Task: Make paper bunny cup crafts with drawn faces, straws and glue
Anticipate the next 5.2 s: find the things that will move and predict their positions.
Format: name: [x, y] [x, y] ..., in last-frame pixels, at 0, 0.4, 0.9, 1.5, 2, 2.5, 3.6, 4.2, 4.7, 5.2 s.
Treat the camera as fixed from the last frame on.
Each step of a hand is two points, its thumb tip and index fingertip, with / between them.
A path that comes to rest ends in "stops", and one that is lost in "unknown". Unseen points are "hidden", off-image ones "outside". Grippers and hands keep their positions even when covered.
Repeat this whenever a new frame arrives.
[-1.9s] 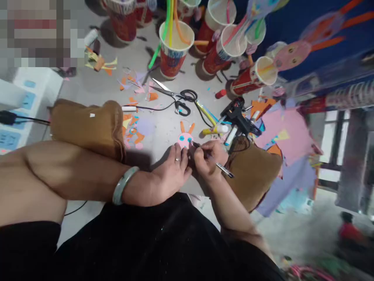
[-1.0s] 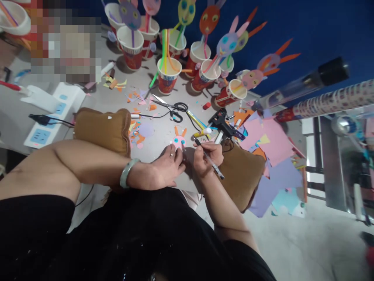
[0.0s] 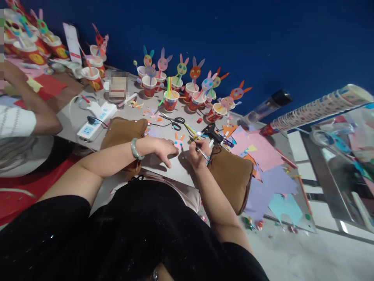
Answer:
clear pen with black grip: [201, 152] [201, 151] [235, 139] [225, 139] [226, 136] [238, 127] [239, 131] [211, 148] [199, 150] [197, 152]
left hand: [169, 166]/[173, 158] [173, 157]/[174, 154] [172, 152]/[174, 152] [180, 137]/[179, 139] [178, 137]/[178, 135] [178, 142]/[180, 135] [179, 132]/[180, 130] [178, 154]/[179, 156] [174, 161]/[180, 155] [174, 157]/[180, 156]
right hand: [193, 142]/[194, 144] [192, 142]/[194, 143] [228, 128]/[231, 129] [219, 130]/[222, 132] [221, 134]/[231, 125] [229, 139]/[251, 126] [229, 138]/[251, 127] [198, 143]/[202, 137] [189, 144]/[190, 145] [188, 147]/[189, 148]

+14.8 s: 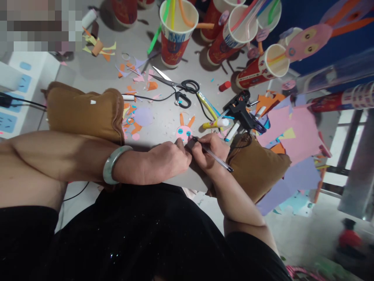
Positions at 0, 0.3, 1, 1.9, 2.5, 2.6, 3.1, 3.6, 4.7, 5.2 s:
clear pen with black grip: [212, 154] [210, 153] [210, 153] [213, 157] [203, 150] stops
right hand: [196, 142]/[199, 144] [195, 141]/[198, 143] [197, 141]/[199, 144] [196, 145]/[198, 143] [187, 141]/[190, 141] stops

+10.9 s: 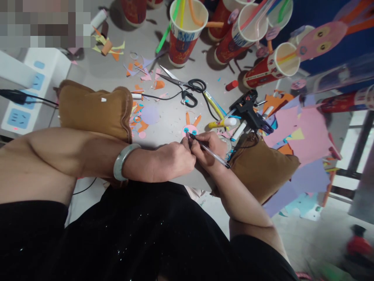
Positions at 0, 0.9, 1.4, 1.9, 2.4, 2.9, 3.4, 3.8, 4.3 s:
clear pen with black grip: [209, 150] [209, 151] [210, 150] [295, 197] [216, 156] stops
left hand: [183, 152]/[191, 144] [183, 152]/[192, 145] [183, 153]/[191, 145] [180, 156]/[181, 155] [184, 152]/[191, 146] [183, 152]/[185, 152] [182, 152]/[190, 146] stops
right hand: [192, 140]/[195, 140] [193, 140]/[196, 141] [192, 139]/[195, 139] [252, 177]/[258, 173] [199, 144]/[201, 144] stops

